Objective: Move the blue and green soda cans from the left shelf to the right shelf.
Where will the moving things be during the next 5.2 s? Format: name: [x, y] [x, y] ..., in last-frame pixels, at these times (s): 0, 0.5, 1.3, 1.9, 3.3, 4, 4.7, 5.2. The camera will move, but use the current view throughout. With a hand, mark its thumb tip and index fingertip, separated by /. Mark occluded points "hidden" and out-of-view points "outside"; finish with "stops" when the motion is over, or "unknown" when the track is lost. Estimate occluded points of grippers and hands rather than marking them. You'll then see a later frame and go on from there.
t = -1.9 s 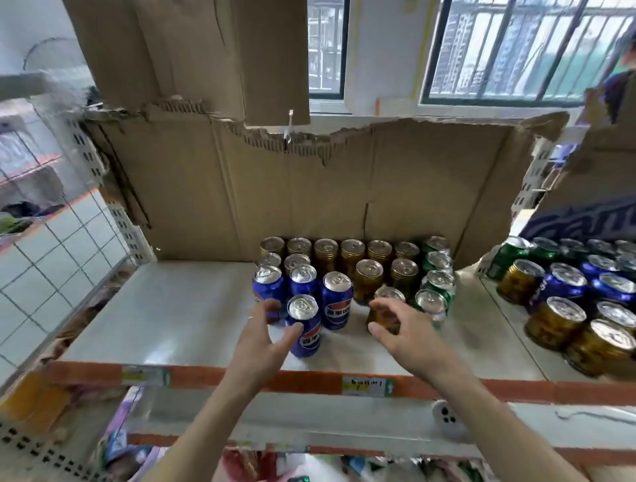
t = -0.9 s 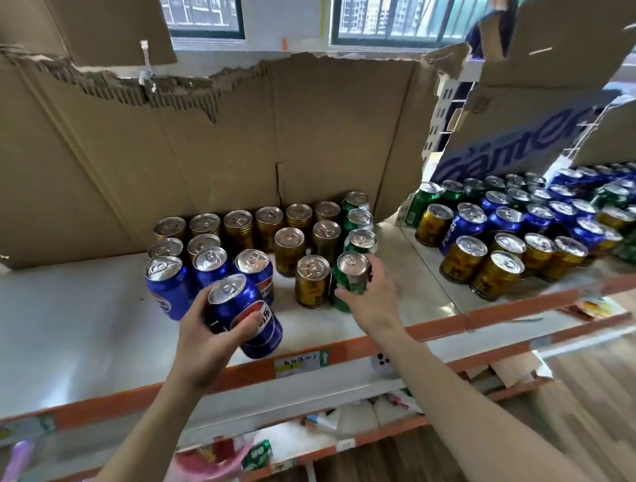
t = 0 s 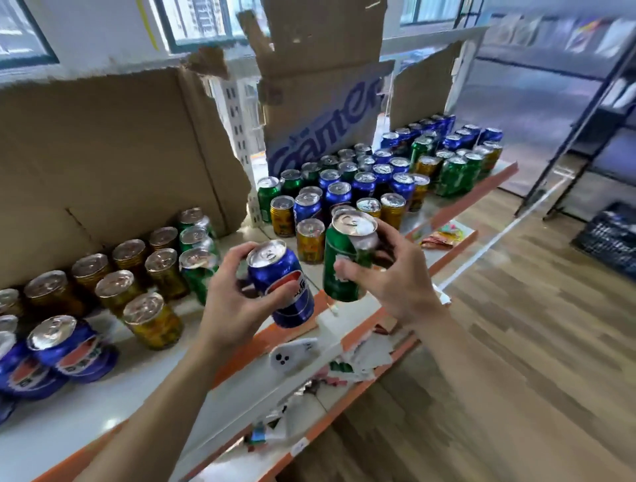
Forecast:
blue Pepsi can: [281, 283] [437, 242] [440, 185] [417, 201] [449, 187] [487, 116] [475, 98] [460, 105]
green soda can: [349, 255] [498, 228] [480, 185] [434, 183] [422, 203] stops
left hand: [296, 288]/[269, 249] [460, 247]/[416, 211] [457, 190]/[429, 163] [433, 203]/[401, 188] [463, 189]/[432, 173] [497, 118]/[473, 102] [483, 98]/[463, 88] [467, 106]/[450, 96]
right hand: [338, 267]/[356, 224] [491, 238]/[500, 200] [476, 192]/[484, 162] [432, 192]/[435, 161] [442, 189]/[435, 165] [498, 125]/[488, 110] [493, 114]/[481, 105] [484, 111]/[472, 103]

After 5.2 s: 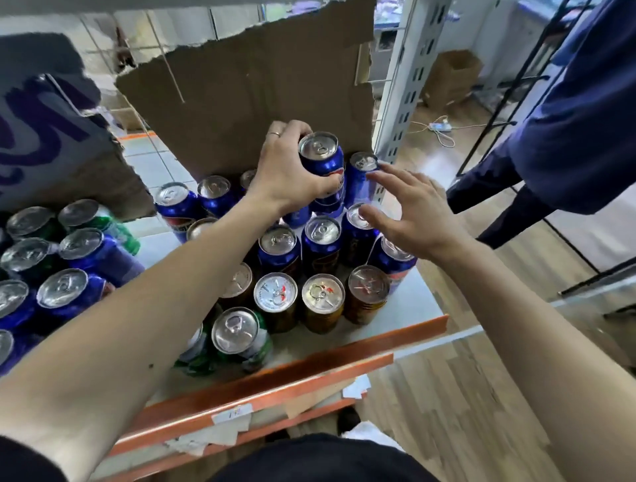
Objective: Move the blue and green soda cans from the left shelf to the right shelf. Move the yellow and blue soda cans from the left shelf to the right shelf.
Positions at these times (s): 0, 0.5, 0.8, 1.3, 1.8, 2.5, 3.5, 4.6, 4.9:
blue Pepsi can: [323, 171] [332, 193] [332, 199] stops
left hand: [339, 177]/[311, 142] [348, 206]/[323, 170] [342, 214]/[323, 186] [335, 190]/[313, 182] [71, 293]/[45, 265] outside outside outside outside
right hand: [361, 206]/[367, 169] [371, 204]/[363, 175] [363, 211]/[352, 190] [350, 216]/[344, 181] [138, 275]/[117, 215] outside outside outside outside

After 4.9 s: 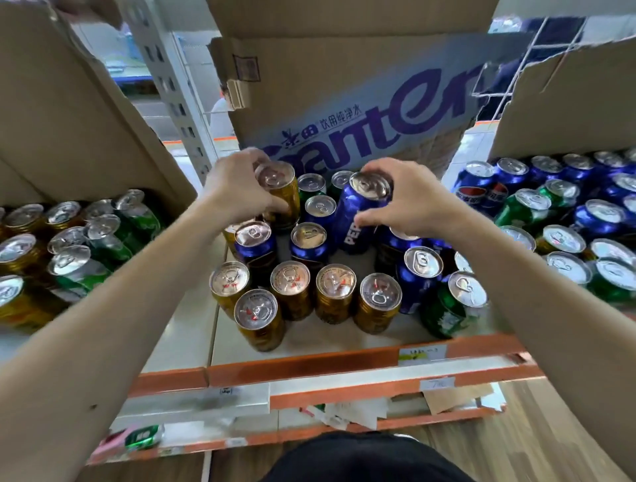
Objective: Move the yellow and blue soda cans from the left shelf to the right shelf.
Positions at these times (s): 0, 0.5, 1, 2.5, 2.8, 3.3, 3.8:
yellow-gold drink can: [279, 194] [315, 172] [449, 202] outside outside outside outside
blue Pepsi can with white lettering: [358, 212] [405, 183] [556, 234] outside outside outside outside
left hand: [293, 203]/[269, 162] [331, 168]/[315, 139] [474, 205]/[448, 157] outside outside outside/[625, 135] outside/[627, 133]
right hand: [351, 222]/[363, 170] [394, 179]/[428, 121] [542, 225]/[597, 169] outside outside outside outside

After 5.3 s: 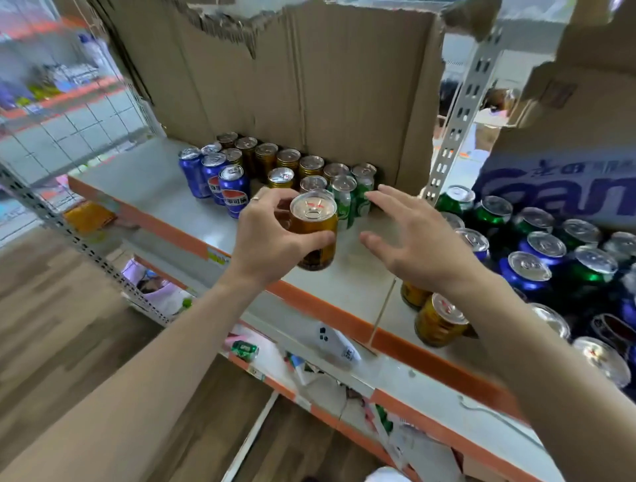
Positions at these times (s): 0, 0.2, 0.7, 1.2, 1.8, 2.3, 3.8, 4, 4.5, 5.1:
yellow-gold drink can: [313, 231] [302, 226] [279, 209] [226, 162] [247, 140] [254, 167] hidden hidden hidden hidden
yellow-gold drink can: [449, 223] [449, 223] [449, 223] [449, 223] [449, 223] [449, 223] [449, 223] [449, 223] [436, 236] [451, 170]
blue Pepsi can: [472, 246] [472, 246] [472, 246] [472, 246] [472, 246] [472, 246] [472, 246] [472, 246] [460, 253] [520, 212]
left hand: [334, 236]/[305, 196] [320, 230]/[293, 194] [293, 210]/[263, 179] [236, 163]/[215, 139] [252, 141]/[248, 123] [260, 171]/[248, 157] [458, 238]/[478, 213] [432, 234]/[464, 215] [436, 242]/[440, 216] [469, 154]/[466, 139]
right hand: [361, 234]/[368, 187] [347, 222]/[354, 177] [325, 207]/[329, 168] [268, 179]/[277, 149] [266, 157]/[279, 131] [276, 171]/[291, 148] [509, 264]/[539, 232] [478, 254]/[504, 222] [451, 256]/[477, 234] [504, 197]/[559, 188]

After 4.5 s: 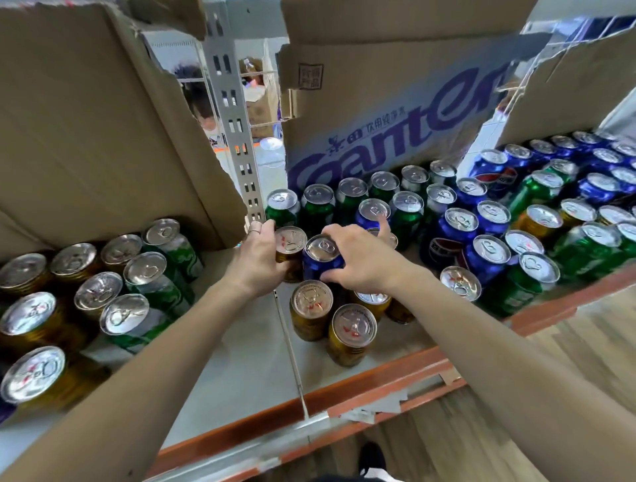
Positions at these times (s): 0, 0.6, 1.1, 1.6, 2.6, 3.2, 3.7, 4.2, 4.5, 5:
yellow-gold drink can: [289, 252] [270, 201] [380, 258] [625, 302] outside outside outside outside stops
blue Pepsi can: [322, 259] [358, 216] [486, 288] outside outside outside outside outside outside outside
left hand: [293, 260]/[279, 230] [280, 182]/[261, 158] [415, 256]/[387, 210] outside/[631, 249] outside outside outside outside outside outside
right hand: [319, 273]/[324, 234] [344, 215]/[382, 182] [479, 274]/[526, 247] outside outside outside outside outside outside outside

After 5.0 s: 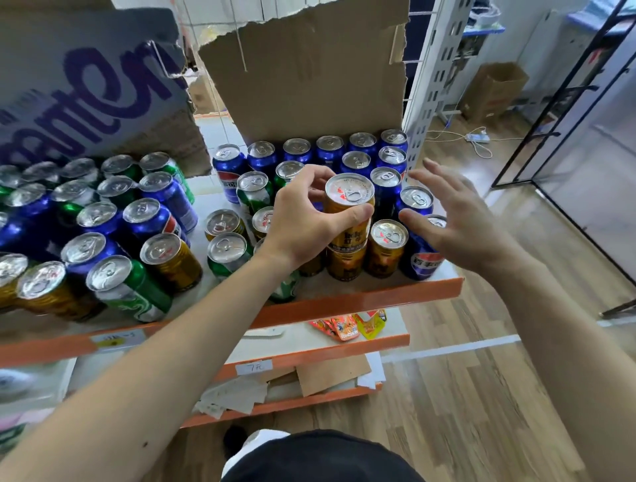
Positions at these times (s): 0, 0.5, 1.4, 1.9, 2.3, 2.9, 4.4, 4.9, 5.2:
yellow-gold drink can: [349, 213] [214, 190] outside outside outside outside outside stops
left hand: [370, 207]/[339, 180] [216, 176]/[189, 159] outside outside outside outside outside outside outside
right hand: [402, 212]/[411, 167] [255, 188]/[258, 157] outside outside outside outside outside outside outside

